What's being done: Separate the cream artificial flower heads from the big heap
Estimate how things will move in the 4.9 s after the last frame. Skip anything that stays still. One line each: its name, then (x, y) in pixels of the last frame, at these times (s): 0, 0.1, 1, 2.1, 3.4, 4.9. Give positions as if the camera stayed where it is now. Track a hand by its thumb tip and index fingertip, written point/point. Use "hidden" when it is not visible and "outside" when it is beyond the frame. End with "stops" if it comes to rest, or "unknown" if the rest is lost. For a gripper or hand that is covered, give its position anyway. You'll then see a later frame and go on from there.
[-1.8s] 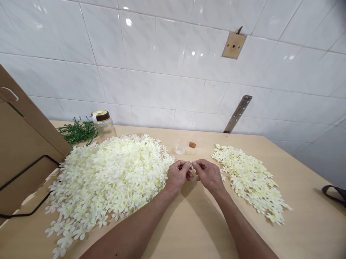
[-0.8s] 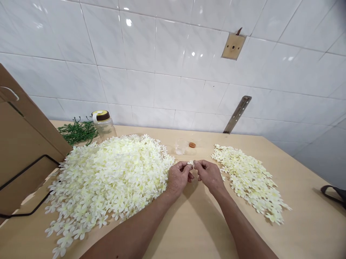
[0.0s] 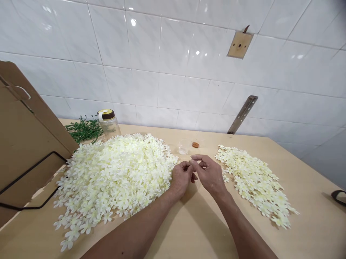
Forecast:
right hand: (192, 161)/(192, 159) (194, 163)/(195, 162) (196, 163)/(196, 165) (201, 158)/(200, 166) (197, 161)/(195, 165) (201, 157)/(200, 167)

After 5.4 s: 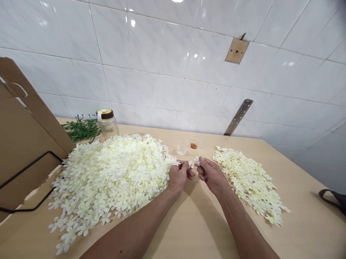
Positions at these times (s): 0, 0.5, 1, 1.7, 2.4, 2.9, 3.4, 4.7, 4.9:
cream artificial flower head: (195, 162) (190, 164) (190, 167) (194, 169) stops
right hand: (199, 159)/(198, 165) (194, 159)/(192, 158) (191, 164)/(192, 165) (195, 163)/(194, 171) (195, 164)/(194, 169) (195, 164)/(196, 173) (195, 163)/(197, 173) (200, 165)/(201, 165) (200, 165)/(201, 166)

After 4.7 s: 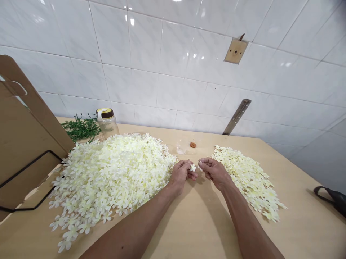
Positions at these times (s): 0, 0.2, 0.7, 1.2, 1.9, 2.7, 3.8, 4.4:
cream artificial flower head: (193, 168) (194, 167) (192, 169) (196, 169) (195, 168) (198, 165) (203, 162) (201, 159)
right hand: (200, 164)/(201, 164) (200, 163)/(201, 165) (198, 165)/(202, 165) (196, 163)/(201, 164) (195, 167)/(197, 174) (200, 159)/(201, 171) (205, 157)/(205, 166) (205, 158)/(202, 163)

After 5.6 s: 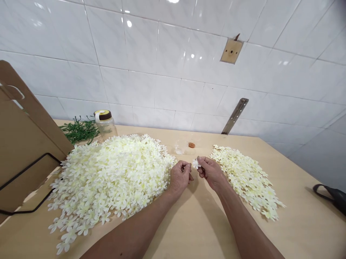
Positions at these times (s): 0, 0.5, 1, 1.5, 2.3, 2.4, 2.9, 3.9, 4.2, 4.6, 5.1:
cream artificial flower head: (196, 164) (184, 154) (156, 150) hidden hidden hidden hidden hidden hidden hidden hidden
left hand: (191, 164)/(190, 169) (194, 164)/(191, 170) (190, 163)/(189, 169) (188, 162)/(185, 160) (187, 163)/(185, 162) (187, 163)/(186, 162) (187, 164)/(186, 163) (189, 164)/(188, 168) stops
right hand: (198, 157)/(199, 164) (184, 152)/(185, 153) (164, 146)/(160, 144) (189, 160)/(190, 167) (191, 166)/(193, 169) (193, 165)/(195, 168) (194, 161)/(197, 170) (191, 165)/(193, 172) (193, 163)/(197, 172) (194, 161)/(197, 172) (194, 165)/(196, 173)

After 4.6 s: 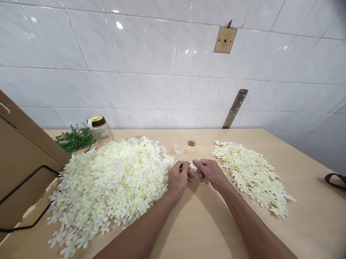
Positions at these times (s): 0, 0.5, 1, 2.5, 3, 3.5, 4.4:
layered cream artificial flower head: (192, 166) (190, 165) (193, 159) (193, 169) (195, 168) (194, 168) (194, 170)
right hand: (193, 161)/(198, 172) (194, 166)/(197, 174) (194, 159)/(193, 161) (192, 163)/(198, 175) (199, 155)/(204, 166) (195, 159)/(193, 164) (191, 165)/(199, 173)

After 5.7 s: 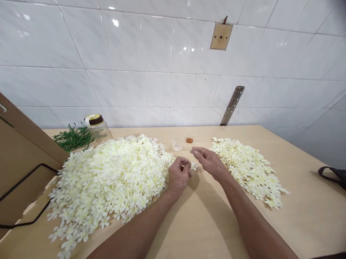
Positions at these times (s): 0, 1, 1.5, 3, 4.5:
left hand: (189, 164)/(189, 164) (189, 160)/(191, 167) (189, 159)/(188, 166) (184, 158)/(185, 164) (187, 161)/(188, 166)
right hand: (193, 155)/(191, 155) (190, 160)/(199, 170) (197, 153)/(207, 165) (193, 157)/(199, 166) (191, 159)/(197, 164)

